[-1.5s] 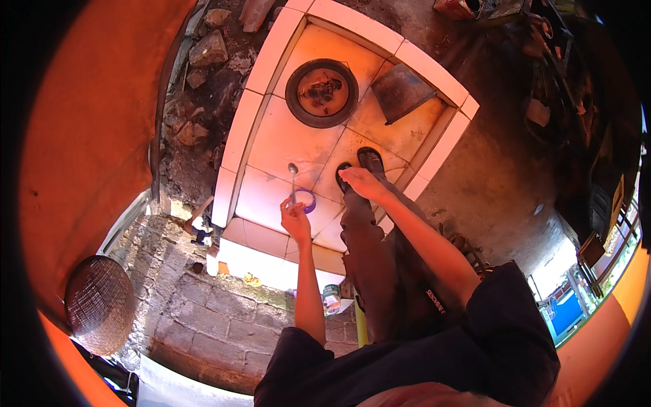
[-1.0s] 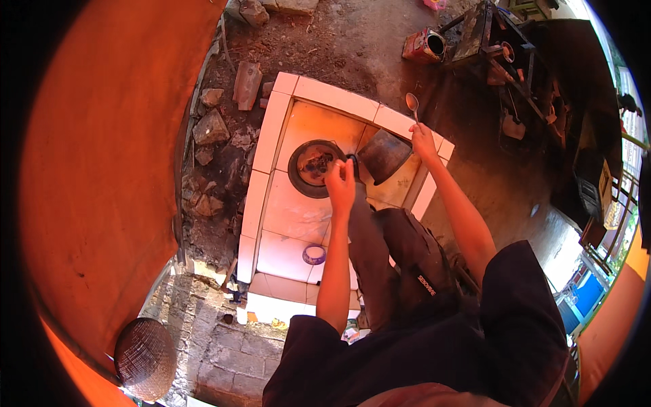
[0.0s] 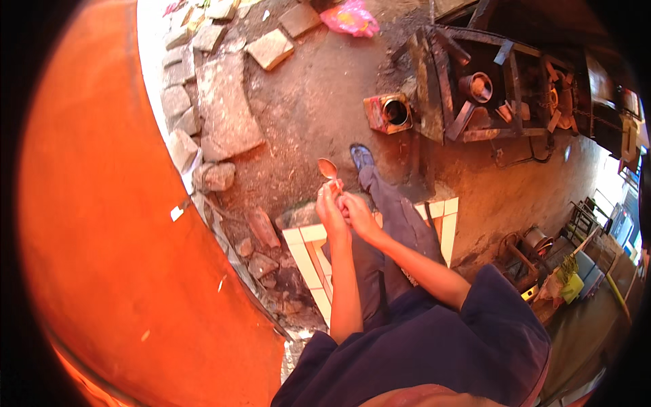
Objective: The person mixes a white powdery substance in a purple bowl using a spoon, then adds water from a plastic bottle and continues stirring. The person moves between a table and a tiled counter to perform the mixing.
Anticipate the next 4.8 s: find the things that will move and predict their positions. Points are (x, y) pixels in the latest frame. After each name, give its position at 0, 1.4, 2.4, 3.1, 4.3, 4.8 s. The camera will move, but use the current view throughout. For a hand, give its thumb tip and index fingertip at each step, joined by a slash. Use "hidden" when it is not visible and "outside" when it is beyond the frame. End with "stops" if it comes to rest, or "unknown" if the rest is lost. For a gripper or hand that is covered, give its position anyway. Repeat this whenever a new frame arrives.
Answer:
metal spoon: (334, 178) outside outside outside (308, 3) (373, 83)
left hand: (323, 186)/(334, 179) outside outside outside outside (366, 73)/(360, 70)
right hand: (344, 196)/(342, 206) outside (275, 123)/(268, 125) (255, 167)/(250, 165) (220, 170)/(218, 169) (297, 206)/(296, 202)

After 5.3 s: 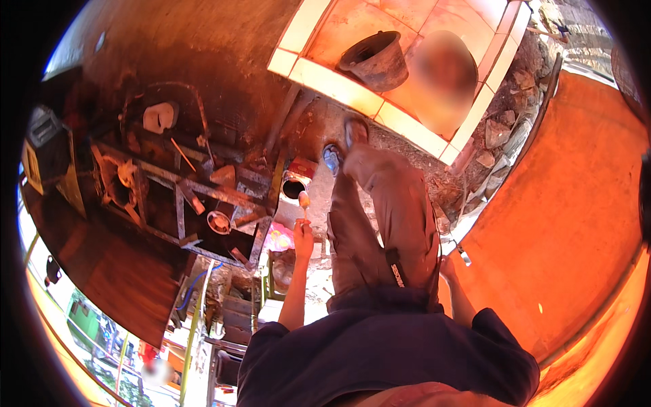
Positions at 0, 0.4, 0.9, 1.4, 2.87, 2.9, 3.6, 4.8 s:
metal spoon: (304, 209) (277, 175) (234, 125) (190, 58) outside outside outside hidden
empty black bucket: (374, 61) (374, 61) (374, 61) (374, 61) (374, 61) (374, 61) (374, 61) (402, 19)
left hand: (306, 223)/(308, 224) (280, 193)/(282, 192) (236, 138)/(240, 145) (188, 71)/(191, 76) outside outside outside outside
right hand: (435, 259)/(435, 259) (424, 199)/(422, 202) (425, 181)/(423, 184) (408, 43)/(406, 48) (490, 4)/(490, 10) (496, 7)/(496, 14) (482, 42)/(483, 46) (395, 69)/(397, 69)

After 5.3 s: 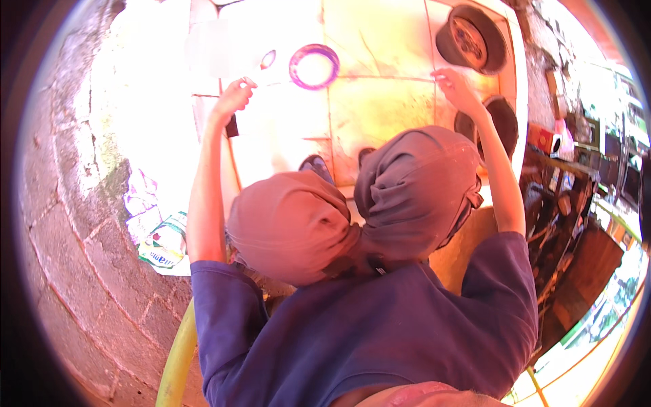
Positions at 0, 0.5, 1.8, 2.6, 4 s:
metal spoon: (260, 69) (254, 94) (271, 132) outside outside
left hand: (252, 87)/(255, 89) (251, 107)/(255, 111) (275, 144)/(277, 146) outside outside
right hand: (441, 83)/(434, 73) outside unknown

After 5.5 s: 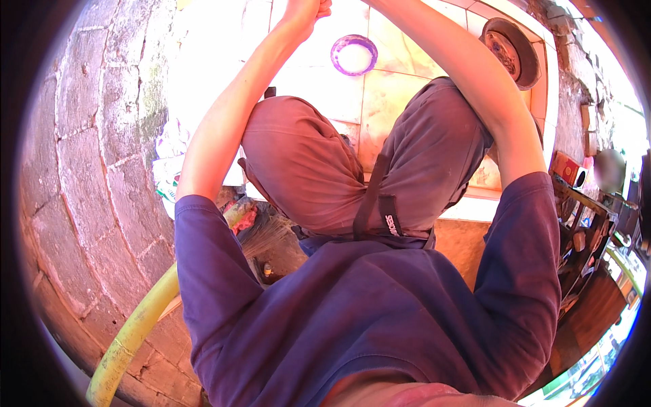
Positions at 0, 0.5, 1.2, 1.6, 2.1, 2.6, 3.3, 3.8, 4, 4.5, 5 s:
metal spoon: hidden hidden hidden hidden outside outside outside outside (443, 17) (514, 75) (551, 66)
left hand: outside outside/(299, 3) outside outside outside outside outside/(342, 0) outside/(353, 12) (353, 2)/(350, 13) outside (460, 8)/(457, 13)
right hand: outside outside outside outside outside outside outside outside (447, 27)/(438, 31) (511, 84)/(507, 87) (548, 72)/(546, 76)

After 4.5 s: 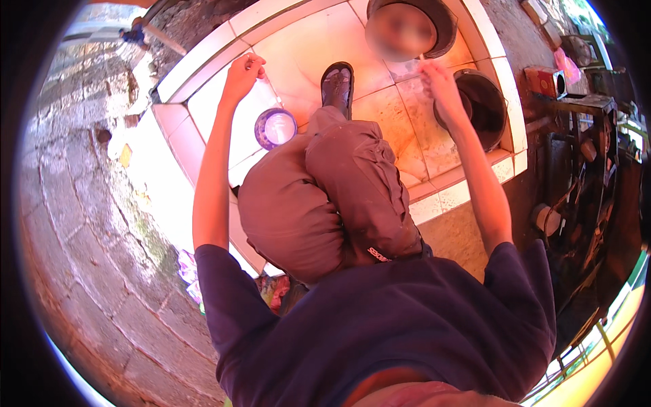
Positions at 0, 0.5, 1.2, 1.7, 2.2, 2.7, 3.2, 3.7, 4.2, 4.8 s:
metal spoon: (420, 55) (457, 7) outside outside (583, 62) (589, 46) (597, 52) (617, 97) (622, 120) (634, 154)
left hand: (261, 60)/(263, 64) (332, 14)/(334, 20) (263, 40)/(257, 50) outside outside outside outside (589, 33)/(588, 33) (590, 48)/(588, 47) (595, 55)/(595, 53)
right hand: (423, 66)/(420, 74) (457, 17)/(457, 24) outside outside (582, 62)/(582, 61) (590, 46)/(589, 46) (596, 50)/(596, 47) (617, 94)/(616, 90) (623, 116)/(622, 113) (635, 151)/(634, 148)

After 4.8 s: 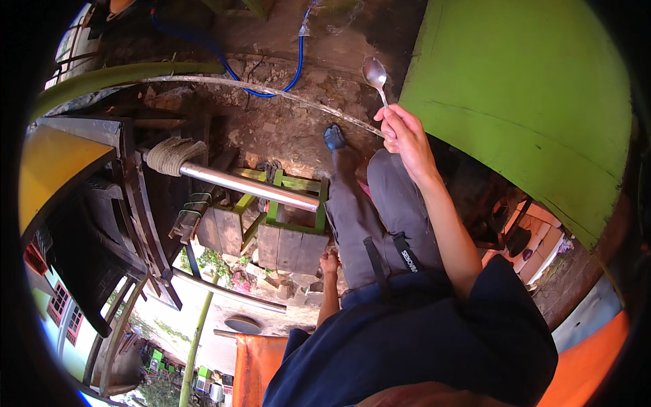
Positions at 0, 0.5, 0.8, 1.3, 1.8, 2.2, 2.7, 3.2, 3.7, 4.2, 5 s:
metal spoon: (381, 92) (405, 33) (311, 57) (356, 16) outside outside outside hidden hidden hidden hidden
left hand: (331, 249)/(336, 255) (326, 276)/(323, 278) (308, 89)/(315, 89) (364, 23)/(368, 23) outside outside outside unknown
right hand: (387, 111)/(379, 121) (413, 51)/(411, 67) (323, 69)/(329, 80) (370, 24)/(362, 35) outside outside outside unknown

